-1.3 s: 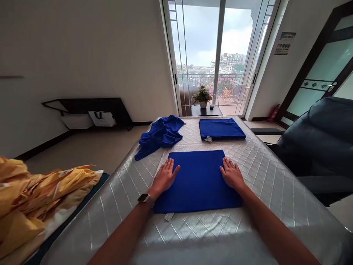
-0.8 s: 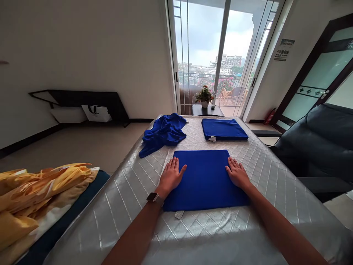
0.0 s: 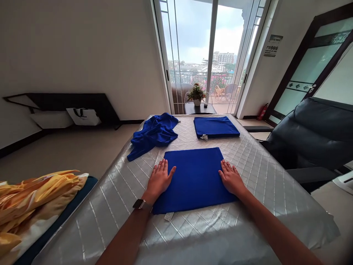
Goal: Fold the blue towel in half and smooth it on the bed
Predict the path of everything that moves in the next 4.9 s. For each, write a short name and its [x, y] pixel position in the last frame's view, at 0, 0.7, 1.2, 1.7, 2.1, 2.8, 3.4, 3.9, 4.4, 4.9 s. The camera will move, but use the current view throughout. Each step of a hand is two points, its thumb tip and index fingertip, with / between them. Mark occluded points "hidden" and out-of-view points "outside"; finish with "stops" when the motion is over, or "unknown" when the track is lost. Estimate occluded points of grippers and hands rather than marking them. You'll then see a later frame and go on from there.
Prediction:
left hand: [175, 168]/[167, 160] [224, 172]/[218, 162] [176, 180]/[171, 168] [176, 181]/[170, 169] [176, 181]/[169, 170] [229, 189]/[225, 173] [184, 195]/[181, 177] [180, 200]/[177, 179] [182, 199]/[179, 179] [234, 187]/[230, 171]
right hand: [220, 171]/[221, 162] [221, 172]/[220, 162] [220, 172]/[221, 162] [221, 176]/[223, 165] [222, 184]/[224, 172] [224, 187]/[225, 174] [223, 187]/[225, 173] [224, 188]/[225, 175] [225, 192]/[227, 178] [228, 192]/[225, 179]

